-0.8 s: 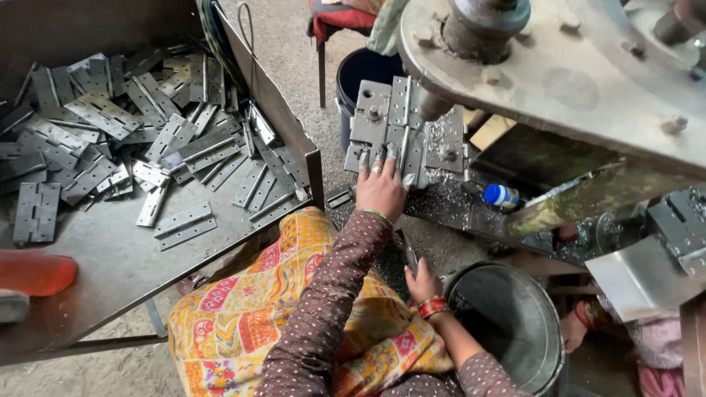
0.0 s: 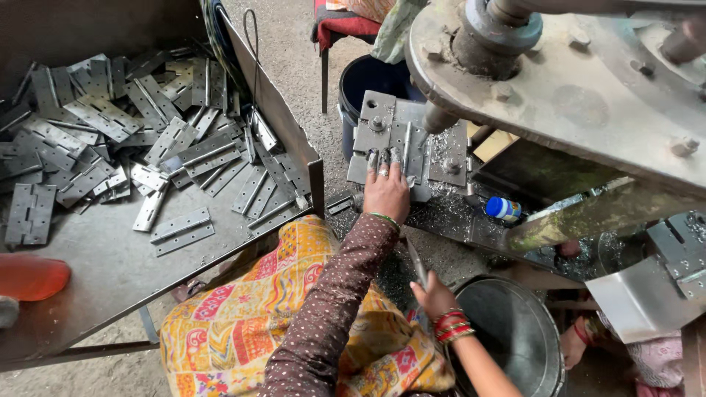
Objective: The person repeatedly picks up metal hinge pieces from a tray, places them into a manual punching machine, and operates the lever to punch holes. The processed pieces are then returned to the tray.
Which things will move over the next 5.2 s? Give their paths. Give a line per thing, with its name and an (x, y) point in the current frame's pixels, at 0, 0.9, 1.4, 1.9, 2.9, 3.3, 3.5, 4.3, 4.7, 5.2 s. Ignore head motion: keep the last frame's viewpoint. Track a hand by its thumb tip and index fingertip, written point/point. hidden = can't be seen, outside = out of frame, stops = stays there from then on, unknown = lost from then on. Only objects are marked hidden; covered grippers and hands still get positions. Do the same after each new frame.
steel butt hinge: (406, 149) (411, 123) (415, 130) (419, 191) (409, 158) (407, 159) (412, 161) (410, 142) (408, 144) (412, 134)
metal lever handle of punching machine: (418, 268) (417, 270) (426, 250) (431, 252) (424, 255) (417, 259) (425, 255) (425, 260) (414, 263) (410, 264)
left hand: (401, 176)/(398, 166) (401, 153)/(400, 149) (407, 169)/(410, 165) (420, 197)/(415, 188) (402, 184)/(398, 172) (403, 180)/(398, 168) (404, 182)/(399, 172) (406, 167)/(401, 155) (403, 177)/(398, 169) (403, 168)/(401, 160)
right hand: (413, 281)/(425, 282) (412, 283)/(423, 286) (433, 262)/(444, 260) (439, 253)/(448, 247) (419, 271)/(436, 266) (413, 274)/(426, 268) (420, 275)/(435, 274) (420, 272)/(431, 273) (410, 276)/(421, 273) (406, 274)/(418, 274)

